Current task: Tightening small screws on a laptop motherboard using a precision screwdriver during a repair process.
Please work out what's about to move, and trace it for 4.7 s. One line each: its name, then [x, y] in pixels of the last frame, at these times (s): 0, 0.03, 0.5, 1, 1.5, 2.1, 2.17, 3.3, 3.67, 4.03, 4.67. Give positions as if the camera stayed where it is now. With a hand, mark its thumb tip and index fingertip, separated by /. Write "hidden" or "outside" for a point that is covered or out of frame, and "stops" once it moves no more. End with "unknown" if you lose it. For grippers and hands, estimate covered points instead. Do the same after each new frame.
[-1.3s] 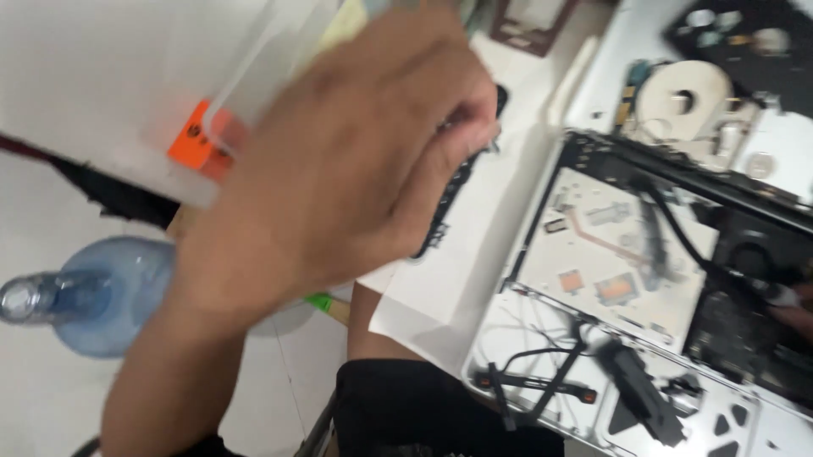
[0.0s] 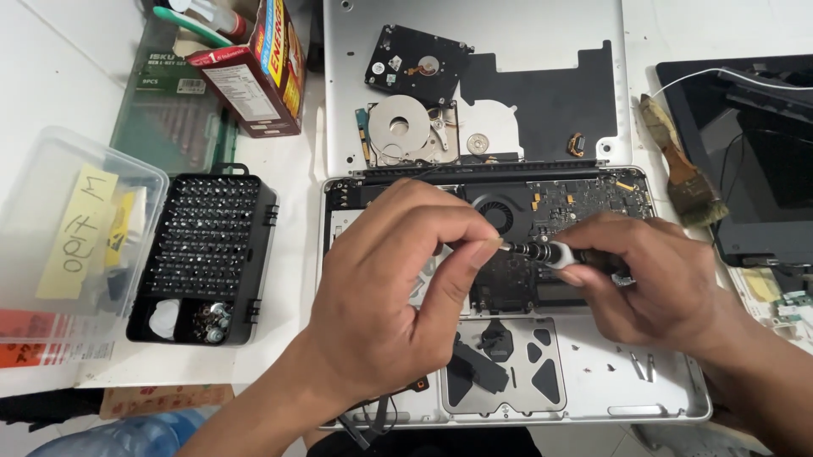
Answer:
gray and black precision screwdriver with taped handle: [587, 259] [587, 259] [603, 251] [602, 271] [591, 257] [626, 231] [614, 247] [601, 287] [605, 298] [613, 312] [713, 331]
small metal screwdriver bit: [507, 246] [506, 247] [524, 241] [585, 287] [482, 222] hidden hidden hidden hidden hidden hidden
left hand: [480, 242]/[486, 240] [480, 242]/[486, 238] [508, 242]/[508, 238] [595, 301]/[587, 281] [497, 239]/[485, 238] [499, 306]/[496, 270] [484, 300]/[498, 261] [451, 288]/[486, 308] [455, 294]/[484, 316] [454, 315]/[483, 315] [476, 315]/[481, 313]
right hand: [577, 267]/[572, 245] [578, 266]/[573, 245] [568, 262]/[591, 230] [608, 277]/[589, 246] [598, 279]/[609, 238] [662, 229]/[619, 215] [640, 247]/[599, 233] [604, 296]/[588, 270] [617, 320]/[583, 278] [599, 337]/[582, 299] [705, 309]/[684, 307]

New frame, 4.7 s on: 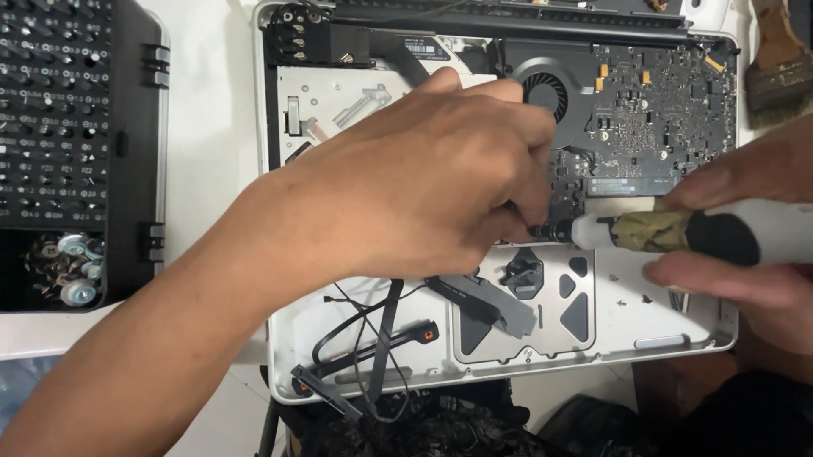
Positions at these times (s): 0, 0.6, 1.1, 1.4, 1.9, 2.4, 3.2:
gray and black precision screwdriver with taped handle: [680, 231] [682, 225] [682, 231] [681, 207] [670, 202] [668, 203] [704, 187]
left hand: [515, 236]/[519, 232] [434, 215]/[516, 230] [450, 206]/[517, 227] [476, 214]/[505, 249] [611, 252]/[566, 222] [610, 268]/[593, 206] [641, 270]/[640, 187]
right hand: [679, 210]/[657, 207] [668, 247]/[658, 233] [637, 204]/[626, 182] [683, 177]/[667, 161] [701, 236]/[662, 169] [683, 251]/[658, 246] [798, 197]/[802, 106]

